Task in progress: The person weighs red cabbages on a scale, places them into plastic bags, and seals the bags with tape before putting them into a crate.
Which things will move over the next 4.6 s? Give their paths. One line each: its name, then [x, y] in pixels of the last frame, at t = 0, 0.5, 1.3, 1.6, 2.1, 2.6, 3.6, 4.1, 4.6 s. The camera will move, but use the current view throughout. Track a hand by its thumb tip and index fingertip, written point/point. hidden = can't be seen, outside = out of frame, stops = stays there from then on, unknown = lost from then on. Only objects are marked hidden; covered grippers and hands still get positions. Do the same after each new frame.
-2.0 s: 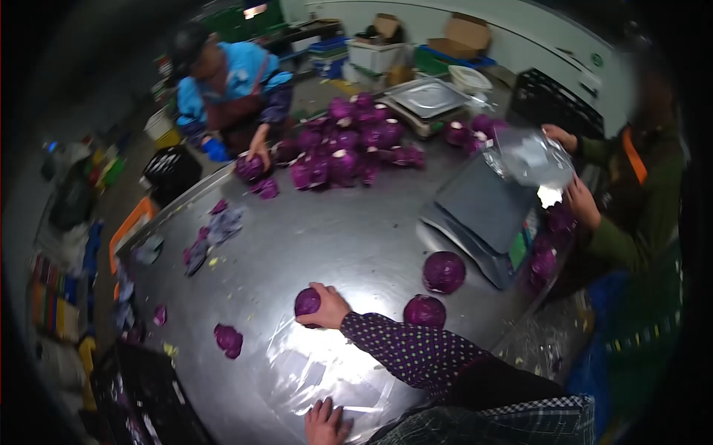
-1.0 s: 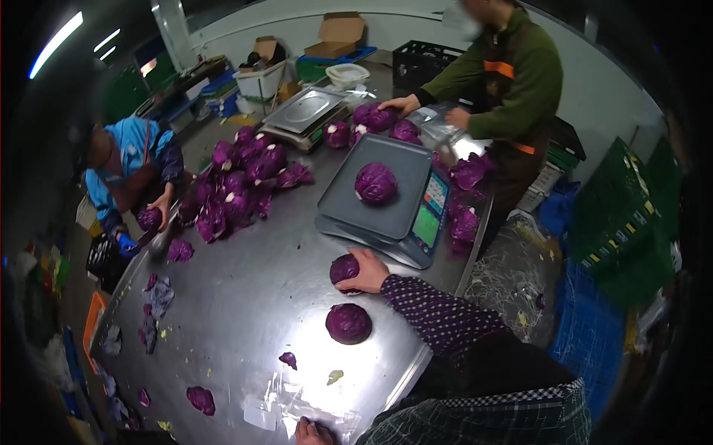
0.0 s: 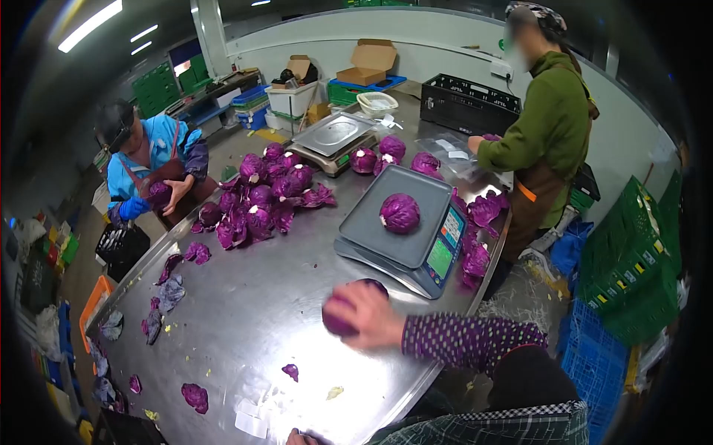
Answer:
small red cabbage: [399, 214] [374, 299] [322, 437] [323, 428] [300, 430] [300, 430] [300, 430] [300, 430] hidden
red cabbage: [345, 313] [358, 219] [358, 219] [358, 219] [358, 219] [358, 219] [355, 323] [346, 382] outside
large red cabbage: [372, 291] [372, 291] [372, 291] [372, 291] [363, 299] [382, 246] [420, 219] stops
clear plastic bag with label: [284, 414] [284, 414] [299, 415] [294, 422] [284, 420] [286, 419] [288, 420] [289, 418] [292, 436]
left hand: [312, 438]/[299, 432] [310, 436]/[301, 433] outside/[282, 428] outside outside/[282, 433] outside/[288, 431] outside/[280, 435] outside/[276, 442] outside/[276, 443]
right hand: [349, 337]/[329, 304] [361, 214]/[375, 172] [320, 432]/[298, 427] [307, 426]/[307, 401] [359, 318]/[364, 281] [377, 268]/[391, 229] [357, 343]/[341, 314] [345, 386]/[337, 364] outside/[288, 441]

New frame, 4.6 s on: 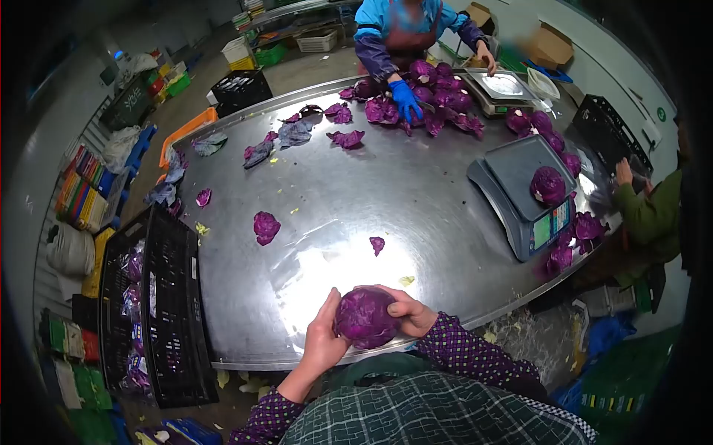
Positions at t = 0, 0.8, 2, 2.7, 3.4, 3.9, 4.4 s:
red cabbage: [368, 317] [333, 354] [361, 340] [327, 324] hidden hidden [333, 350]
large red cabbage: [547, 186] [547, 186] [547, 186] [547, 186] [547, 186] [497, 175] [426, 165]
clear plastic bag with label: [336, 304] [322, 337] [341, 337] [322, 324] hidden hidden [339, 330]
left hand: [348, 336]/[336, 293] [315, 375]/[304, 330] [311, 383]/[316, 377] [297, 354]/[288, 351] unknown
right hand: [389, 309]/[358, 292] [347, 332]/[339, 318] [387, 335]/[392, 339] [343, 278]/[352, 288] unknown

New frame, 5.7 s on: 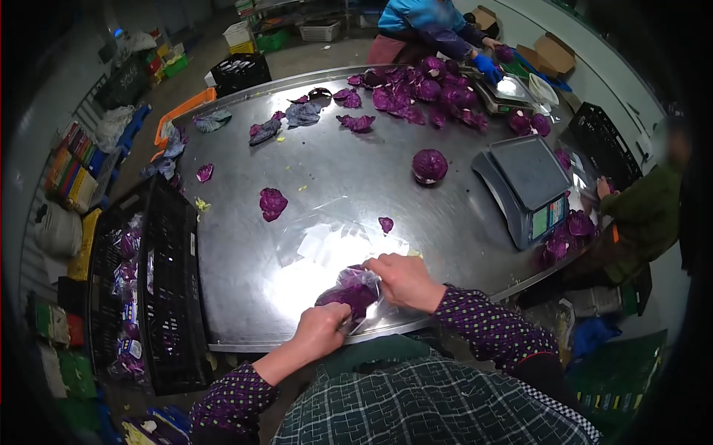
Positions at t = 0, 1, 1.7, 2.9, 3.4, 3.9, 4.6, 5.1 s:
small red cabbage: [359, 285] [376, 277] [371, 276] [356, 286] stops
red cabbage: [340, 304] [344, 281] [335, 294] [335, 316] stops
clear plastic bag with label: [350, 296] [365, 279] [346, 291] [359, 338] [345, 334] [342, 339] [339, 308] [346, 300]
left hand: [345, 324]/[344, 320] [321, 296]/[328, 289] [296, 324]/[277, 324] [326, 392]/[325, 389] [322, 384]/[314, 382] [310, 390]/[296, 381] [292, 315]/[304, 324] [293, 306]/[287, 302]
right hand: [381, 274]/[374, 268] [409, 238]/[400, 244] [382, 241]/[378, 241] [434, 374]/[436, 371] [325, 389]/[328, 383] [520, 366]/[522, 362] [384, 314]/[386, 299] [384, 277]/[392, 262]

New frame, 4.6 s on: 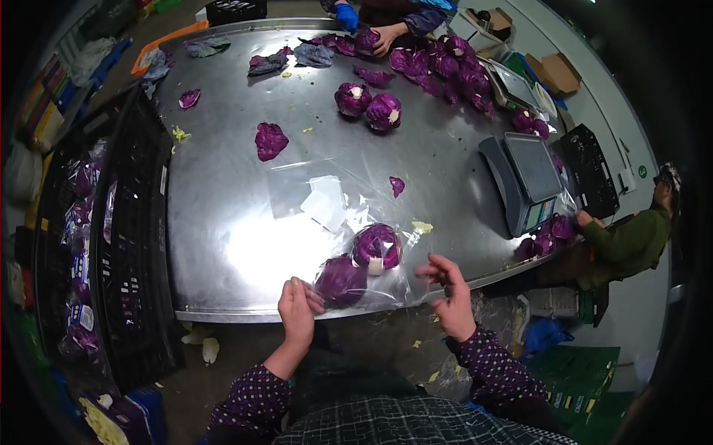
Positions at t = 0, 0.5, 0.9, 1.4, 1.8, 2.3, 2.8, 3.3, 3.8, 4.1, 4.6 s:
small red cabbage: [377, 248] [377, 248] [381, 241] [248, 225] [38, 267] hidden hidden hidden hidden [106, 289] [116, 321]
red cabbage: [341, 281] [341, 281] [353, 273] [200, 296] [41, 320] [31, 191] [79, 96] [185, 159] [62, 250] [90, 352] [88, 348]
clear plastic bag with label: [365, 273] [366, 266] [374, 259] [248, 254] [48, 287] [46, 188] [108, 111] [210, 166] [75, 250] [103, 330] [106, 336]
clear bag of red cabbages: hidden hidden hidden [112, 335] [112, 335] [112, 335] [119, 329] [121, 330] [98, 345] hidden hidden
left hand: [294, 278]/[308, 290] [293, 266]/[283, 261] [360, 296]/[339, 254] [237, 331]/[181, 244] unknown
right hand: [429, 281]/[429, 264] [414, 240]/[425, 225] [375, 237]/[375, 216] [251, 216]/[220, 156] [33, 256]/[37, 230] [41, 180]/[42, 193] [80, 155]/[74, 169] [190, 148]/[180, 157] [54, 182]/[58, 203] [66, 292]/[87, 298] [69, 318]/[76, 297]

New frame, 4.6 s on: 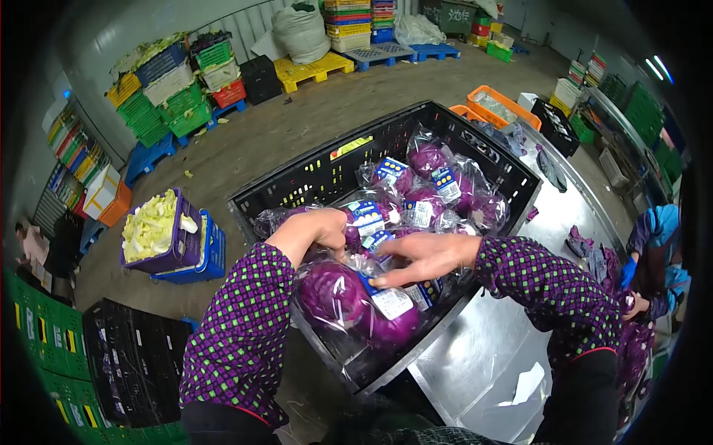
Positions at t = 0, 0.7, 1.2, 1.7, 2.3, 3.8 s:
labelled bag of red cabbages: [367, 218] [367, 218] [368, 212] [366, 200] stops
labelled bag of red cabbages: [384, 240] [385, 252] [387, 250] [391, 253] [391, 241] [391, 222]
left hand: [339, 259]/[334, 248] [332, 213]/[328, 192] [366, 227]/[373, 192] [390, 267]/[393, 227] [382, 250]/[399, 222] [370, 282]/[383, 246]
right hand: [380, 284]/[381, 261] [384, 262]/[382, 237] [426, 229]/[440, 225] [425, 232]/[446, 232] [429, 225]/[445, 226] [433, 258]/[437, 245]

